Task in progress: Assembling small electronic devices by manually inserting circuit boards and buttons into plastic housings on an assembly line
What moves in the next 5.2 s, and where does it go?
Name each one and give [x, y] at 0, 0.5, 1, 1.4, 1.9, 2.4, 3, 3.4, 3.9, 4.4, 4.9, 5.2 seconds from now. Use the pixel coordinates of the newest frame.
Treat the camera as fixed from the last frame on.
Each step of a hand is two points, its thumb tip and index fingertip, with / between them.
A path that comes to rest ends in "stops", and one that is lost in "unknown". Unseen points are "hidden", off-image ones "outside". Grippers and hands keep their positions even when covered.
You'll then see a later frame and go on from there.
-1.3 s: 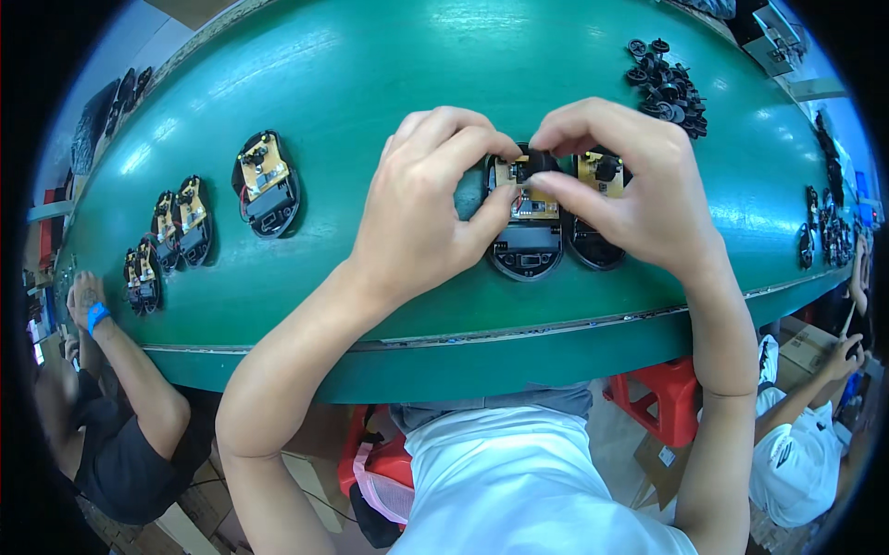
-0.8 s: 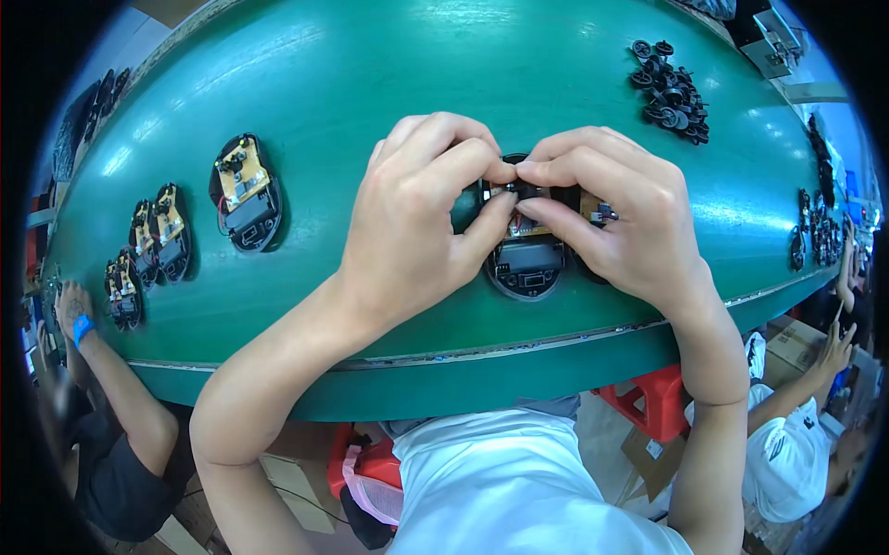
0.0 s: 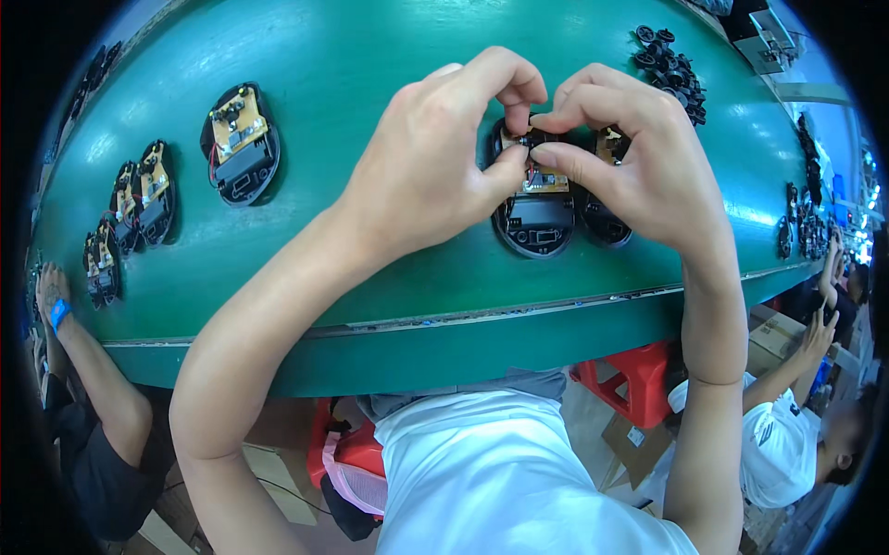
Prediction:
black scroll wheel: [535, 140] [546, 142] [558, 147] [568, 143] [566, 152] [587, 132] [587, 132] [587, 132] [587, 132] [587, 132] hidden hidden
black mouse base with circuit board: [240, 144] [240, 144] [240, 144] [240, 144] [240, 144] [240, 144] [288, 129] [420, 147] [442, 140] [424, 136] [422, 183] [439, 207]
black scroll wheel: hidden hidden hidden hidden hidden hidden hidden [536, 114] [391, 276] [417, 242] [458, 191] [454, 145]
left hand: [512, 146]/[534, 95] [522, 144]/[539, 101] [531, 150]/[556, 110] [570, 134]/[584, 101] [527, 160]/[552, 122] [457, 105]/[469, 64] [288, 163]/[277, 113] [393, 133]/[407, 92] [412, 112]/[398, 89] [392, 111]/[382, 84] [391, 148]/[389, 120] [409, 173]/[406, 141]
right hand: [551, 152]/[558, 122] [551, 155]/[556, 124] [577, 154]/[591, 134] [595, 143]/[607, 130] [571, 174]/[573, 142] [669, 65]/[672, 46] [677, 75]/[685, 70] [593, 133]/[592, 116] [436, 285]/[410, 250] [431, 297]/[410, 274] [478, 210]/[446, 154] [474, 158]/[463, 118]

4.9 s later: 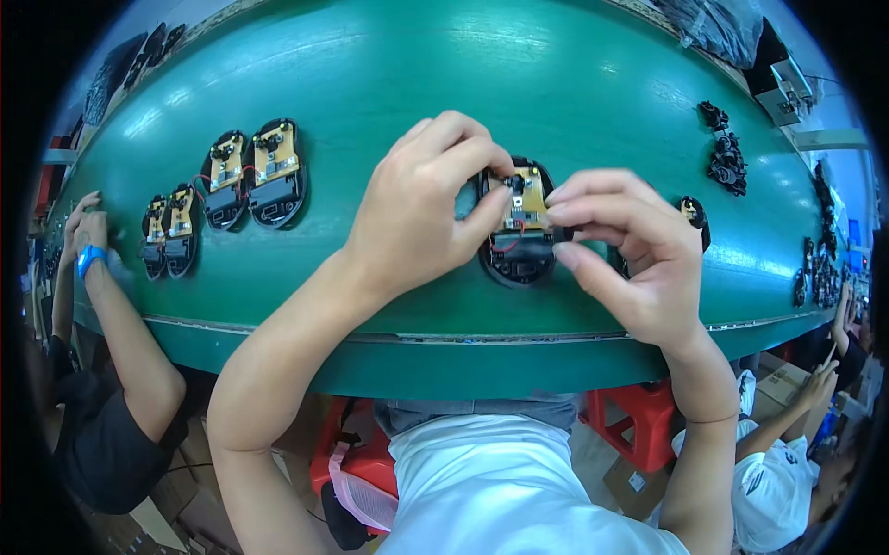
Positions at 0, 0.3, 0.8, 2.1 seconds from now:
black mouse base with circuit board: [517, 222] [530, 243] [528, 247] [543, 242]
black scroll wheel: [560, 233] [554, 199] [538, 209] [545, 201]
left hand: [494, 190]/[498, 167] [506, 212]/[513, 187] [509, 212]/[529, 174] [520, 210]/[538, 160]
right hand: [565, 249]/[553, 205] [564, 210]/[560, 179] [554, 226]/[543, 194] [561, 214]/[571, 191]

